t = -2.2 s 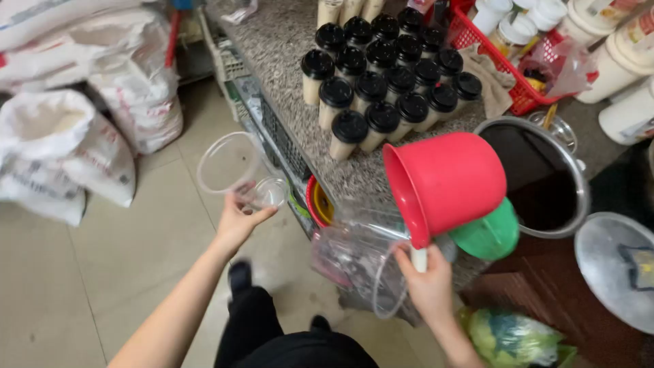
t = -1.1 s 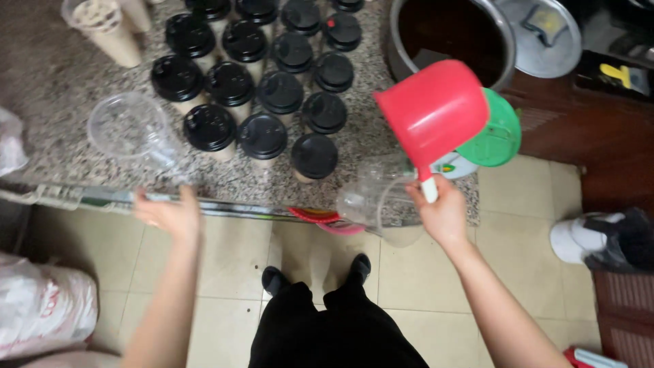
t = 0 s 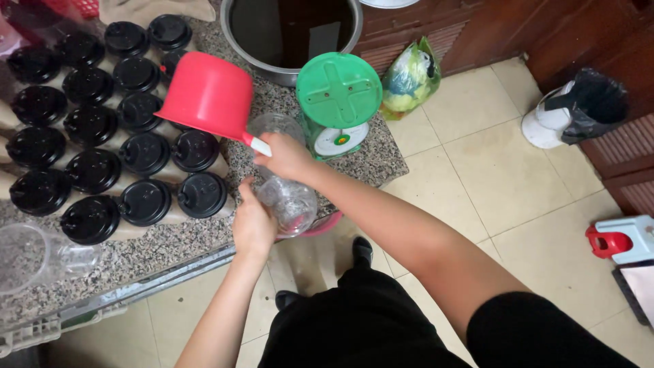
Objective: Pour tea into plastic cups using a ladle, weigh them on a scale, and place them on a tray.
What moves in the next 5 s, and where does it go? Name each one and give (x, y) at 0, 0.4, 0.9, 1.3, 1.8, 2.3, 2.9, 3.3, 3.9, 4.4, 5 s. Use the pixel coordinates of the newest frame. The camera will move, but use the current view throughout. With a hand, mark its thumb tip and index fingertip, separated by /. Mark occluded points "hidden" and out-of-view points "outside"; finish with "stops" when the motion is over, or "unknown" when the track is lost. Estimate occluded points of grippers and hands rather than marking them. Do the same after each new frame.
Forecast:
red plastic ladle with white handle: (208, 97) (274, 50) (473, 147) (542, 180) outside outside outside outside outside outside outside
clear plastic cup: (286, 204) (280, 199) (341, 218) (286, 137) (238, 82) outside (91, 5) (68, 2) outside outside outside
clear plastic cup: (276, 138) (52, 120) stops
left hand: (261, 210)/(250, 180) (265, 209)/(248, 187) (287, 223)/(293, 242) (202, 171)/(223, 163) (194, 118)/(210, 146) (144, 69)/(175, 93) (72, 56)/(94, 79) (48, 40)/(78, 65) (62, 29)/(97, 58) (64, 16)/(100, 48) (65, 2)/(103, 31)
right hand: (254, 164)/(261, 154) (291, 144)/(302, 133) outside (506, 222)/(521, 218) (352, 62)/(348, 35) (294, 31)/(285, 16) outside outside outside outside outside

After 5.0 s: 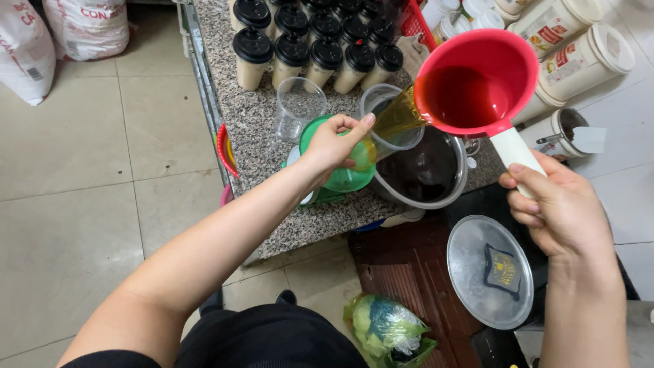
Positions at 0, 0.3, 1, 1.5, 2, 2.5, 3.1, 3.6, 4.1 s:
red plastic ladle with white handle: (476, 84) (485, 72) (482, 68) (487, 64) (490, 62) (491, 67) (502, 64) (520, 67) (531, 112)
clear plastic cup: (384, 125) (380, 107) stops
left hand: (370, 119)/(361, 137) (326, 99)/(338, 120) (271, 118)/(280, 131) (272, 134)/(280, 140) (275, 135)/(284, 141) (273, 138)/(278, 144) (273, 141)/(280, 149) (278, 138)/(285, 146) (337, 119)/(339, 114)
right hand: (518, 170)/(508, 149) (528, 161)/(520, 138) (522, 153)/(518, 129) (528, 151)/(519, 127) (534, 150)/(526, 121) (543, 151)/(535, 145) (568, 152)/(568, 166) (596, 175)/(578, 161) (591, 187)/(587, 188)

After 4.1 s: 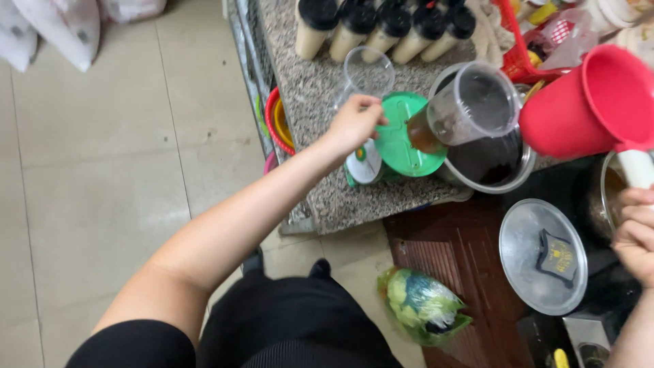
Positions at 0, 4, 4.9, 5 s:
red plastic ladle with white handle: (591, 104) (541, 162) (557, 44) (552, 26)
clear plastic cup: hidden outside (357, 30) (371, 30)
left hand: (379, 111)/(379, 105) outside (337, 24)/(312, 42) (342, 27)/(318, 47)
right hand: (653, 190)/(650, 190) (541, 239)/(531, 231) (569, 222)/(549, 172) (574, 214)/(552, 159)

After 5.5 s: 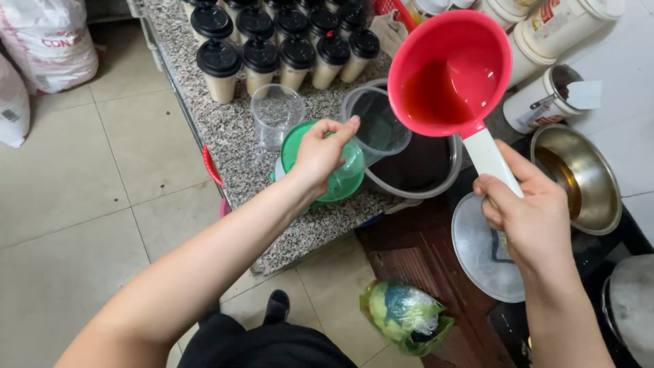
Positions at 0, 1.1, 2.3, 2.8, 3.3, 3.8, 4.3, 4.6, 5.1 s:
red plastic ladle with white handle: (450, 75) (445, 68) (418, 106) (439, 82) (440, 41) (443, 30) (451, 20) (452, 17) (447, 9)
clear plastic cup: (368, 129) (351, 121) (336, 92) stops
left hand: (352, 119)/(341, 138) (330, 101)/(344, 124) (286, 116)/(296, 123) (292, 118)/(306, 124) (290, 123)/(304, 124) (256, 122)/(266, 121) (246, 128)/(255, 127) (249, 130)/(259, 132) (248, 135)/(258, 137)
right hand: (483, 183)/(487, 143) (463, 188)/(484, 146) (438, 143)/(444, 130) (483, 138)/(473, 121) (493, 132)/(490, 96) (500, 120)/(501, 83) (507, 110)/(501, 71) (523, 106)/(524, 63) (520, 94)/(524, 50)

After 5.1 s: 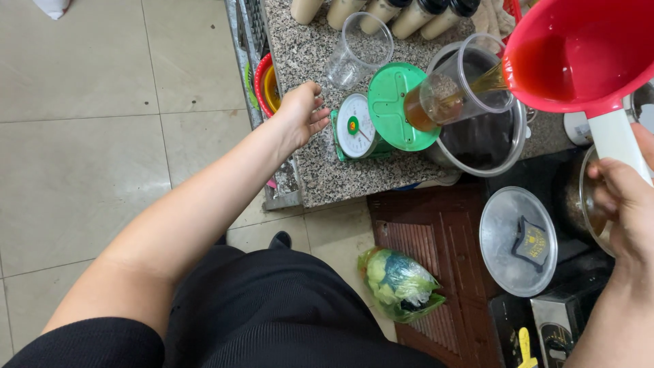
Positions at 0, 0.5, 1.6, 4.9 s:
red plastic ladle with white handle: (582, 51) (575, 44) (585, 30) (610, 317)
left hand: (315, 89)/(321, 95) (309, 91)/(316, 97) (325, 87)/(331, 92) outside
right hand: (611, 165)/(634, 125) (604, 163)/(633, 118) (624, 150)/(614, 144) outside

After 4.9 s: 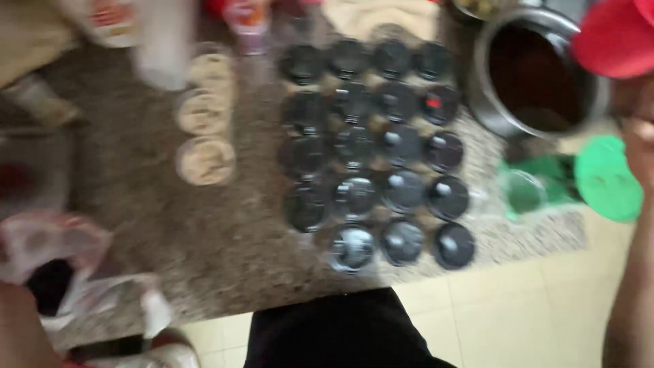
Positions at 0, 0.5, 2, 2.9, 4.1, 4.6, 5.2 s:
red plastic ladle with white handle: (616, 37) (601, 63) (471, 50) outside outside outside outside
clear plastic cup: (508, 193) (441, 214) (593, 111) (626, 122) (638, 104) stops
left hand: (48, 246)/(32, 219) (474, 277)/(476, 238) (652, 155)/outside (647, 177)/(648, 153) (506, 223)/(489, 219) (435, 255)/(399, 252) (428, 260)/(394, 255)
right hand: (651, 121)/(647, 78) outside (531, 52)/(506, 44) outside outside outside outside

